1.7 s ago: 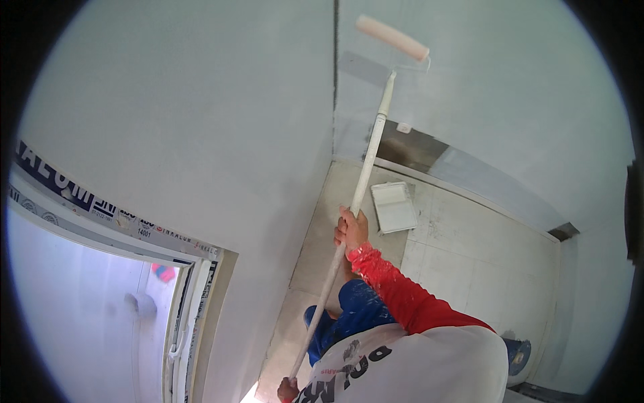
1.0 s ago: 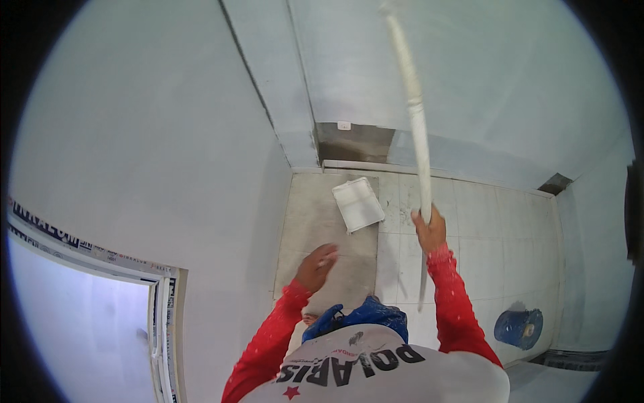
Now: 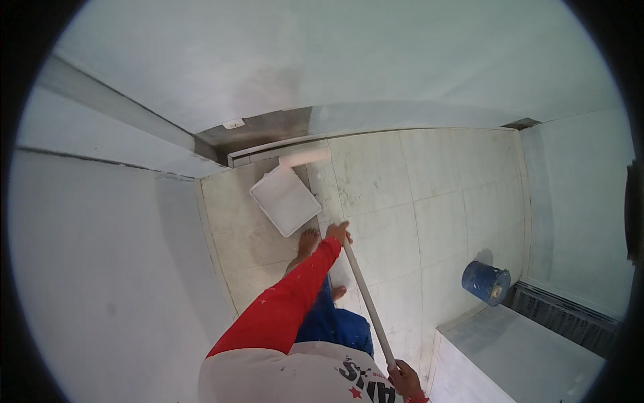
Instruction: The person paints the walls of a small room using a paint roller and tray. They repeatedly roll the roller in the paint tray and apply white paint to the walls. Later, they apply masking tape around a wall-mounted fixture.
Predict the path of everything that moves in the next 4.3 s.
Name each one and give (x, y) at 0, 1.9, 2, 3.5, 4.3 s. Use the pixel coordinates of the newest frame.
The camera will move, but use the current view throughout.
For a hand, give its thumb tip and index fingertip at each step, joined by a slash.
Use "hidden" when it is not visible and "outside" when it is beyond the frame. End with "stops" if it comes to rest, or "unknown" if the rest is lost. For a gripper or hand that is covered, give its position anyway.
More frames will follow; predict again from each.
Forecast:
paint roller on long pole: (348, 250) (334, 224) (338, 227) (344, 222) (354, 219)
left hand: (348, 220)/(347, 228) (337, 206)/(334, 209) (338, 208)/(336, 211) (344, 206)/(341, 211) (374, 248)/(365, 244)
right hand: (387, 368)/(385, 363) (362, 307)/(361, 308) (365, 309)/(363, 310) (365, 300)/(368, 302) (402, 369)/(400, 364)

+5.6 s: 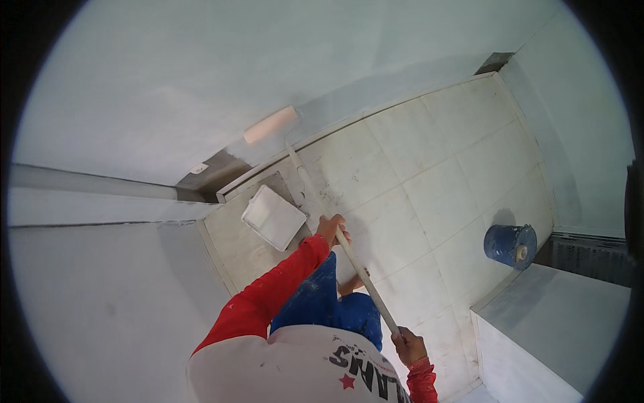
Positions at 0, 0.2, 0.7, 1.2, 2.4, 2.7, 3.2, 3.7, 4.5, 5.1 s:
paint roller on long pole: (337, 232) (343, 237) (348, 261) (339, 268) (347, 280) (338, 271) stops
roll of clear tape: (522, 252) (522, 252) (522, 252) (522, 252) (522, 252) (522, 252) (522, 252) (522, 252) (518, 259) (458, 272)
left hand: (342, 220)/(339, 223) (359, 241)/(353, 242) (360, 275)/(359, 280) (273, 296)/(271, 294) (276, 312)/(271, 299) (287, 307)/(272, 288) (285, 291)/(285, 290) (344, 258)/(341, 260) (434, 277)/(428, 274) (394, 316)/(387, 310)
right hand: (392, 336)/(395, 331) (405, 350)/(409, 346) (398, 358)/(403, 349) (366, 324)/(369, 325) (382, 328)/(386, 324) (380, 314)/(389, 306) (392, 330)/(400, 326) (409, 328)/(409, 331) (514, 260)/(512, 261) (453, 269)/(452, 266)

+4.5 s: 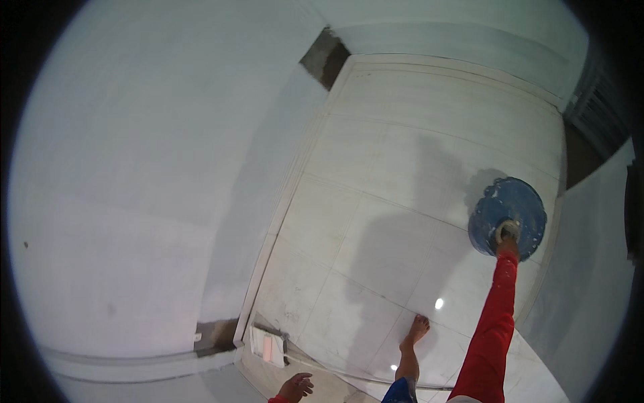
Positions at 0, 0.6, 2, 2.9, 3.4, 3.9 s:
roll of clear tape: (508, 231) (389, 340) hidden hidden hidden hidden
left hand: (308, 381)/(311, 377) outside unknown
right hand: (503, 239)/(504, 237) (382, 342)/(383, 337) unknown

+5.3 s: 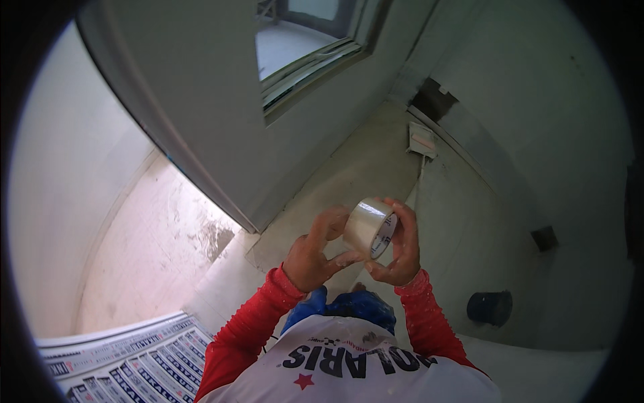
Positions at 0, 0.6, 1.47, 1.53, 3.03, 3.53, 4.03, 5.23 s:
roll of clear tape: (370, 228) (477, 218) (478, 167) (478, 167) hidden (481, 253) (485, 239) (423, 109)
left hand: (363, 260)/(345, 220) (461, 213)/(464, 202) (467, 159)/(467, 159) (468, 158)/(468, 158) (480, 217)/(475, 218) (487, 246)/(479, 246) (486, 237)/(483, 238) (416, 102)/(416, 102)
right hand: (369, 265)/(395, 204) (468, 240)/(491, 208) (475, 174)/(485, 163) (475, 173)/(484, 164) (469, 288)/(469, 293) (493, 309)/(492, 312) (457, 258)/(455, 258) (441, 154)/(440, 159)

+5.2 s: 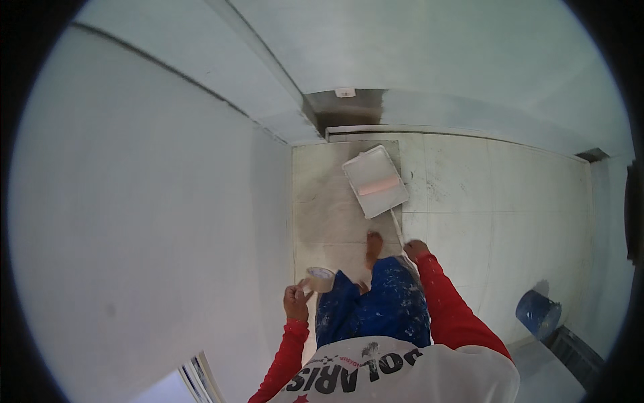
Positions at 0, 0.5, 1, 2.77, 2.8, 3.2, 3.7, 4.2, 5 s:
roll of clear tape: (320, 279) (339, 199) (342, 192) (350, 179) (350, 177) (349, 167) (356, 153) (367, 148) (365, 152)
small thin metal blade: hidden hidden (407, 168) (396, 187) (395, 186) (409, 166) hidden hidden hidden
left hand: (302, 287)/(302, 287) (330, 207)/(329, 206) (333, 200)/(333, 201) (343, 181)/(343, 180) (342, 181)/(344, 178) (347, 169)/(346, 169) (355, 155)/(353, 152) (365, 147)/(363, 145) (364, 150)/(362, 147)
right hand: (405, 248)/(408, 248) (409, 207)/(412, 211) (407, 174)/(409, 176) (394, 202)/(400, 195) (394, 201)/(399, 193) (414, 180)/(415, 176) (411, 149)/(410, 150) (353, 97)/(336, 84) (355, 97)/(338, 87)

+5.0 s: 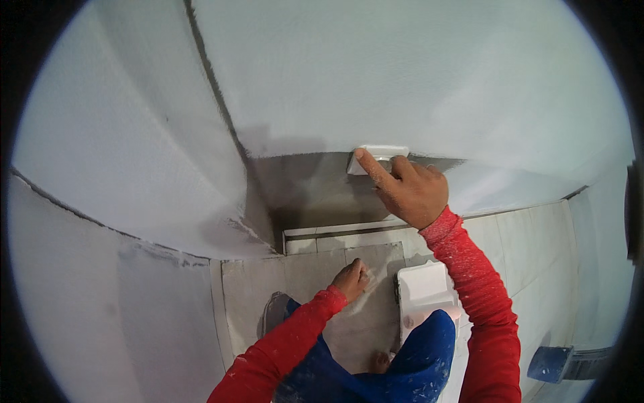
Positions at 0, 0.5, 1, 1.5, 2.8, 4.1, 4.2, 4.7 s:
roll of clear tape: (366, 278) (367, 275) (368, 274) (370, 272) (349, 275) (406, 287) (413, 281) (421, 280)
left hand: (364, 276)/(360, 270) (364, 273)/(360, 268) (363, 271)/(359, 267) (364, 270)/(360, 264) (347, 276)/(343, 271) (345, 274)/(352, 275) (360, 274)/(357, 277) (372, 271)/(370, 272)
right hand: (388, 179)/(360, 150) (382, 197)/(351, 175) (382, 204)/(355, 175) (378, 183)/(348, 159) (367, 207)/(397, 173) (413, 299)/(425, 276) (424, 294)/(434, 269) (430, 288)/(438, 266)

